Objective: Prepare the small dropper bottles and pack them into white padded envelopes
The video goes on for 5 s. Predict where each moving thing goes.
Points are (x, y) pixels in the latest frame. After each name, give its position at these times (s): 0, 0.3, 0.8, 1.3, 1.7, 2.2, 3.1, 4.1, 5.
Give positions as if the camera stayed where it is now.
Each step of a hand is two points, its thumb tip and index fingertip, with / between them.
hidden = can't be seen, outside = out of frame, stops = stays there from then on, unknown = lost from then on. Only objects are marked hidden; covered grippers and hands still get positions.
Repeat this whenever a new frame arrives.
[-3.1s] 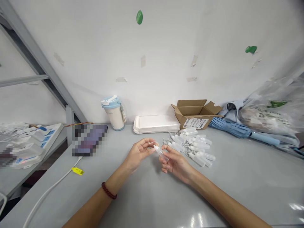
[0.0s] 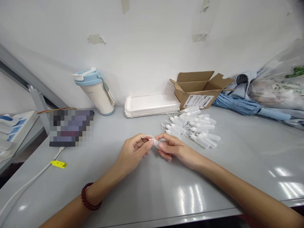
small translucent dropper bottle: (157, 144) (158, 147) (157, 146) (161, 149) (160, 150) (158, 146) (158, 147) (158, 148) (160, 133)
left hand: (154, 141)/(154, 142) (154, 146)/(157, 145) (152, 141)/(153, 146) (154, 148)/(158, 146) (154, 146)/(152, 156) (154, 146)/(155, 150) (155, 151)/(151, 161) (153, 149)/(149, 163) (152, 149)/(152, 152)
right hand: (158, 144)/(155, 143) (158, 143)/(158, 145) (158, 143)/(155, 147) (159, 141)/(160, 146) (158, 141)/(157, 146) (162, 138)/(159, 144) (161, 138)/(160, 147) (163, 141)/(159, 145) (167, 129)/(165, 133)

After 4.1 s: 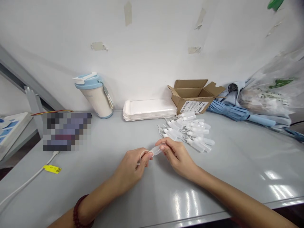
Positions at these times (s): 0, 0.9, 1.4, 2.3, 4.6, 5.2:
small translucent dropper bottle: (156, 151) (158, 137) (158, 139) (158, 142) (165, 134) (164, 136)
left hand: (150, 152)/(147, 166) (149, 152)/(149, 155) (147, 144)/(148, 149) (146, 149)/(147, 155) unknown
right hand: (160, 144)/(157, 148) (164, 133)/(162, 137) (165, 134)/(162, 138) (163, 137)/(162, 143) (170, 128)/(166, 134) (168, 129)/(165, 137)

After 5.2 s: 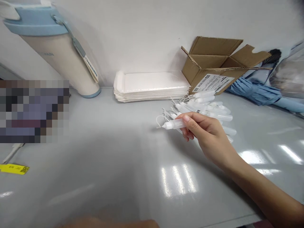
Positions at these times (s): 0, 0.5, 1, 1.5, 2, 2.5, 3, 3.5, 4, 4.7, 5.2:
small translucent dropper bottle: (175, 125) (170, 126) (165, 138) (132, 108) (131, 108) (128, 104) stops
small translucent dropper bottle: hidden hidden hidden (180, 129) (177, 126) (173, 131) (168, 137) (165, 140) (164, 137) (166, 139) (166, 139)
right hand: (184, 117)/(177, 126) (180, 121)/(174, 127) (173, 132)/(168, 139) (180, 118)/(178, 119) (175, 126)/(175, 124) (170, 133)/(168, 128) (166, 139)/(161, 135) (161, 144)/(156, 138) (161, 142)/(156, 136) (164, 141)/(160, 137) (163, 142)/(159, 137)

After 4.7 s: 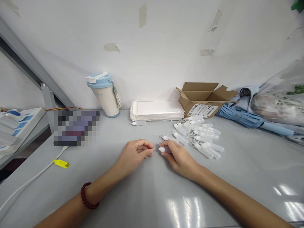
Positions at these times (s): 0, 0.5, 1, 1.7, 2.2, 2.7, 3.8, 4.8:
small translucent dropper bottle: (166, 150) (166, 151) (165, 152) (164, 154) (163, 153) (163, 155) (159, 144) (163, 147)
left hand: (153, 150)/(154, 150) (154, 150)/(154, 152) (152, 152)/(153, 154) (152, 155)/(154, 157) (151, 154)/(151, 154) (152, 154)/(153, 160) (146, 144)/(147, 147) (153, 148)/(152, 151)
right hand: (164, 153)/(162, 148) (163, 153)/(161, 149) (163, 154)/(161, 151) (167, 154)/(164, 160) (163, 154)/(160, 156) (163, 155)/(160, 160) (166, 147)/(161, 140) (164, 148)/(159, 143)

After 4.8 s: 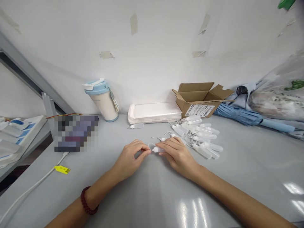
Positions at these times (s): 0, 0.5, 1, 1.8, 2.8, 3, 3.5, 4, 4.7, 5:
small translucent dropper bottle: (160, 149) (138, 132) stops
small translucent dropper bottle: (165, 139) (166, 141) (166, 143) (161, 148) (160, 154) (159, 155) (159, 155) (161, 151) (159, 157) (161, 151)
left hand: (150, 150)/(150, 154) (129, 133)/(130, 135) (128, 132)/(128, 131) (147, 150)/(150, 153) (149, 154)/(153, 157) (149, 155)/(153, 160) (149, 156)/(153, 161) (149, 153)/(153, 156) (149, 157)/(152, 164) (149, 152)/(152, 153)
right hand: (161, 150)/(156, 146) (167, 144)/(164, 139) (167, 145)/(164, 141) (165, 149)/(159, 145) (163, 154)/(155, 152) (163, 155)/(154, 153) (165, 156)/(154, 154) (164, 151)/(156, 149) (163, 157)/(154, 155) (164, 152)/(157, 149)

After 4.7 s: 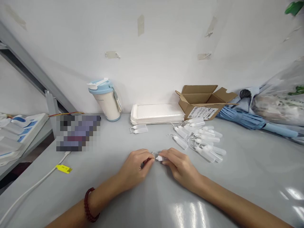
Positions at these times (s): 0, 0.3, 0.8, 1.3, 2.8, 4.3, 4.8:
small translucent dropper bottle: (163, 159) (164, 153) (145, 133) (141, 136) stops
small translucent dropper bottle: (181, 142) (181, 142) (181, 142) (181, 141) (165, 155) stops
left hand: (152, 159)/(155, 166) (152, 154)/(155, 155) (136, 137)/(136, 139) (133, 137)/(133, 139) (151, 151)/(153, 156) stops
right hand: (166, 159)/(157, 157) (168, 154)/(160, 151) (176, 139)/(174, 132) (177, 142)/(176, 136) (165, 157)/(160, 152) (166, 157)/(162, 154) (166, 157)/(161, 155)

